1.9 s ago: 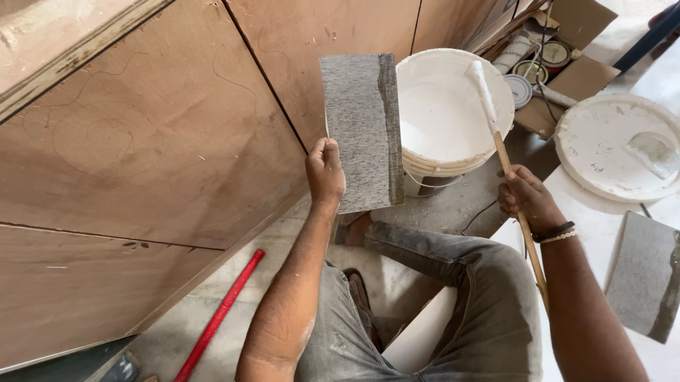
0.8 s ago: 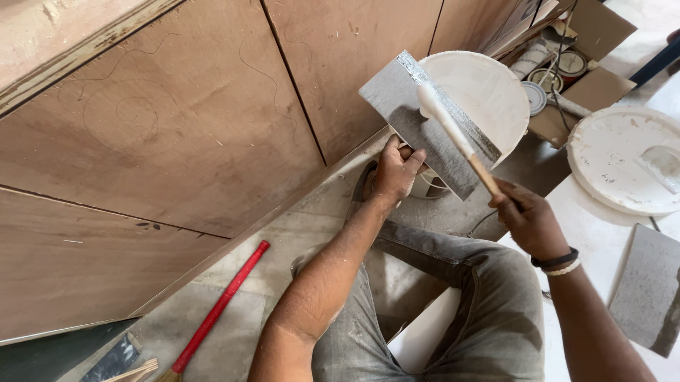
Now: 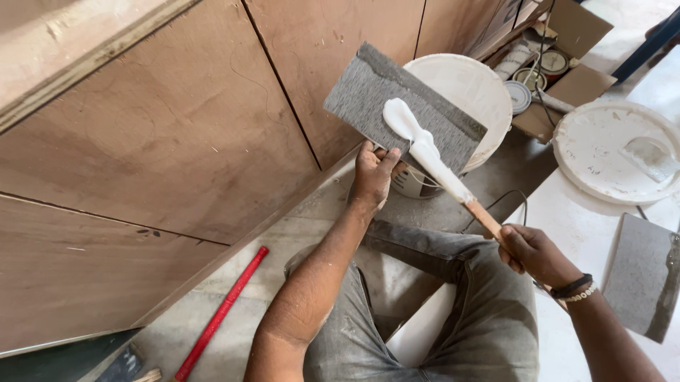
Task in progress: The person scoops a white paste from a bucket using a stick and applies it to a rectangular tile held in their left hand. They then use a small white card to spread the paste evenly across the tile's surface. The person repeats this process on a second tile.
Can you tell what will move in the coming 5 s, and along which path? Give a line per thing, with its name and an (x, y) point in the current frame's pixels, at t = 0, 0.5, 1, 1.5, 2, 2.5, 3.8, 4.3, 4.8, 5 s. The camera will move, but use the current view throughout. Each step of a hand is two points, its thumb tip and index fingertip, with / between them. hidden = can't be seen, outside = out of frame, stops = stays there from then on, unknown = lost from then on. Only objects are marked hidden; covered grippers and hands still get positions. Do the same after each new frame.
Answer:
grey rectangular laminate tile: (405, 115) (403, 122) (369, 122) (390, 121) (441, 135) (497, 187) (470, 161) (406, 197) (366, 191) (369, 190)
wooden stick with paste-coated tip: (480, 214) (484, 219) (534, 205) (521, 124) (508, 150) stops
small white spreader card: (649, 159) (649, 159) (649, 159) (649, 159) (649, 159) (649, 159) hidden (441, 224) (394, 236) (421, 211)
left hand: (398, 150)/(391, 138) (393, 153)/(385, 141) (368, 153)/(357, 137) (385, 150)/(375, 138) (431, 163)/(421, 149) (425, 190)/(427, 187) (393, 177)/(393, 171) (335, 196)/(341, 191) (299, 198)/(302, 188) (302, 197)/(303, 187)
right hand: (507, 228)/(501, 253) (516, 242)/(499, 252) (558, 229)/(535, 238) (510, 131)/(523, 119) (521, 178)/(501, 172) (604, 187)/(586, 191) unknown

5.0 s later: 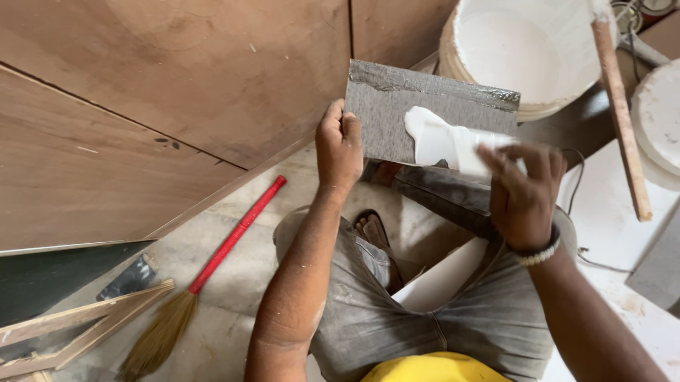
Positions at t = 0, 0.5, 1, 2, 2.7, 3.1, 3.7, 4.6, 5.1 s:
grey rectangular laminate tile: (430, 119) (429, 126) (417, 116) (434, 124) (444, 126) (485, 121) (490, 132) (444, 120) (427, 118)
small white spreader card: (484, 153) (495, 184) (493, 210) (480, 137) (441, 151) (473, 127) (489, 123) (498, 174) (503, 189)
left hand: (349, 116)/(351, 103) (349, 118)/(360, 114) (330, 115)/(338, 102) (352, 116)/(363, 112) (373, 122)/(377, 111) (421, 136)/(425, 122) (397, 122)/(397, 104) (353, 114)/(348, 98) (340, 114)/(336, 96)
right hand: (497, 167)/(476, 153) (507, 192)/(488, 179) (507, 210)/(488, 201) (493, 150)/(477, 134) (452, 164)/(438, 146) (487, 140)/(474, 122) (505, 134)/(490, 122) (507, 184)/(486, 168) (516, 190)/(496, 177)

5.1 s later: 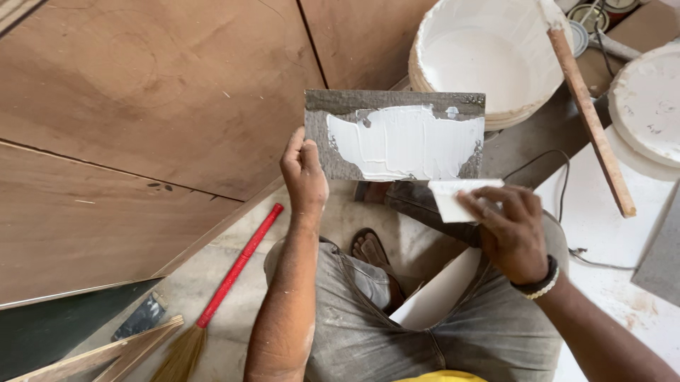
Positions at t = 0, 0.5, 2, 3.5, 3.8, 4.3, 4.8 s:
grey rectangular laminate tile: (394, 136) (388, 131) (383, 118) (430, 119) (441, 117) (457, 119) (452, 98)
small white spreader card: (464, 199) (466, 177) (497, 162) (417, 154) (500, 105) (433, 140) (438, 185)
left hand: (310, 141)/(307, 124) (304, 139)/(302, 124) (303, 141)/(304, 125) (378, 144)/(384, 126) (395, 148)/(395, 128) (393, 149)/(402, 130) (375, 141)/(383, 119)
right hand: (483, 198)/(462, 187) (481, 181)/(462, 169) (511, 169)/(493, 158) (432, 171)/(423, 147) (500, 130)/(502, 112) (439, 162)/(425, 137) (461, 187)/(436, 176)

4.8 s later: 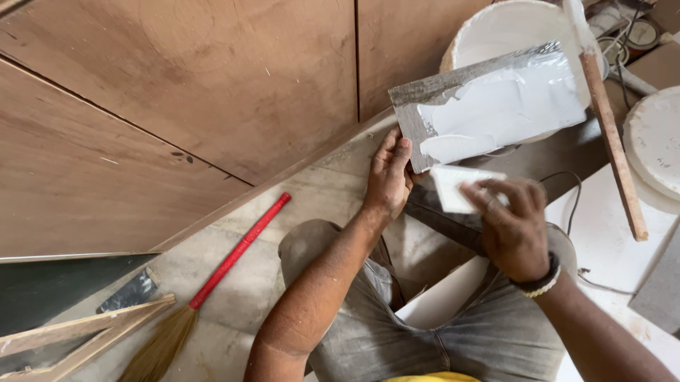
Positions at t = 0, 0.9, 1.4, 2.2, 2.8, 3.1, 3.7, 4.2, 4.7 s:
grey rectangular laminate tile: (488, 106) (504, 119) (518, 119) (494, 119) (484, 117) (497, 123) (496, 121) (480, 108) (491, 99)
small white spreader card: (465, 189) (453, 133) (476, 157) (475, 130) (458, 142) (479, 114) (492, 117) (539, 128) (605, 133)
left hand: (406, 140)/(414, 120) (417, 146)/(428, 125) (417, 145)/(432, 127) (400, 136)/(412, 122) (397, 138)/(406, 124) (402, 140)/(414, 127) (403, 140)/(413, 126) (393, 136)/(402, 121) (391, 141)/(399, 127)
right hand: (487, 194)/(466, 179) (479, 138)/(456, 124) (496, 156)/(473, 147) (497, 142)/(473, 131) (483, 147)/(460, 136) (501, 126)/(480, 114) (510, 133)/(491, 118) (561, 151)/(550, 138) (595, 147)/(605, 129)

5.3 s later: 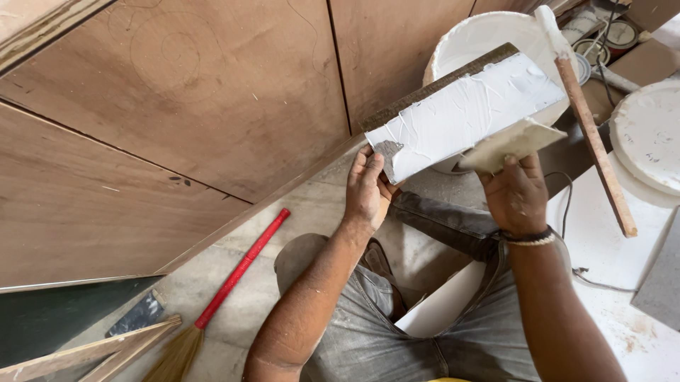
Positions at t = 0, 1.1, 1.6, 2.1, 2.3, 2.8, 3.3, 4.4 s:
grey rectangular laminate tile: (461, 112) (485, 187) (450, 218) (434, 213) (439, 194) (401, 173) (375, 160) (391, 157)
small white spreader card: (513, 146) (591, 159) (539, 150) (514, 129) (550, 121) (491, 171) (414, 246) (422, 212)
left hand: (379, 155)/(384, 143) (372, 166)/(448, 180) (409, 174)/(462, 187) (387, 171)/(470, 188) (390, 176)/(452, 185) (362, 162)/(431, 160) (332, 157)/(394, 145) (346, 160)/(394, 144)
right hand: (515, 160)/(513, 150) (601, 157)/(572, 146) (551, 147)/(510, 143) (528, 130)/(502, 118) (553, 132)/(533, 111) (518, 177)/(513, 173) (443, 258)/(426, 237) (450, 225)/(438, 207)

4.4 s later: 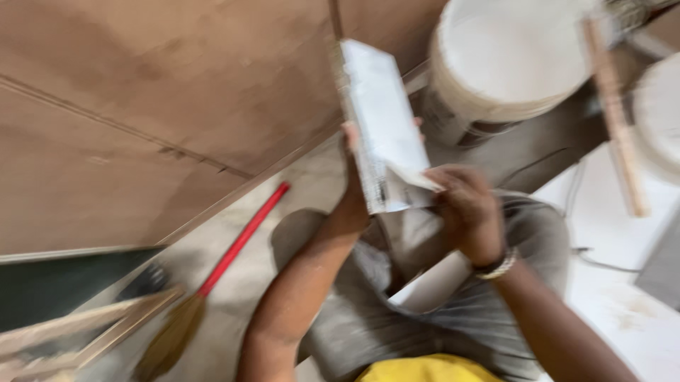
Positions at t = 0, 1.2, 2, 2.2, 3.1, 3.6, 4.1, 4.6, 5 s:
grey rectangular laminate tile: (382, 127) (349, 128) (366, 124) (351, 127) (418, 135) (622, 218) outside outside outside
small white spreader card: (415, 186) (411, 205) (426, 167) (393, 181) (511, 218) (571, 248) outside outside outside
left hand: (333, 131)/(387, 113) (301, 118)/(342, 84) (318, 116)/(368, 89) (310, 126)/(366, 104) (359, 129)/(426, 112) (524, 173)/(558, 213) (599, 108)/(637, 152) (622, 82)/(614, 105) (457, 144)/(464, 164)
right hand: (444, 198)/(431, 179) (430, 215)/(421, 202) (460, 175)/(451, 155) (425, 194)/(411, 173) (527, 234)/(509, 219) (599, 258)/(569, 236) outside outside outside

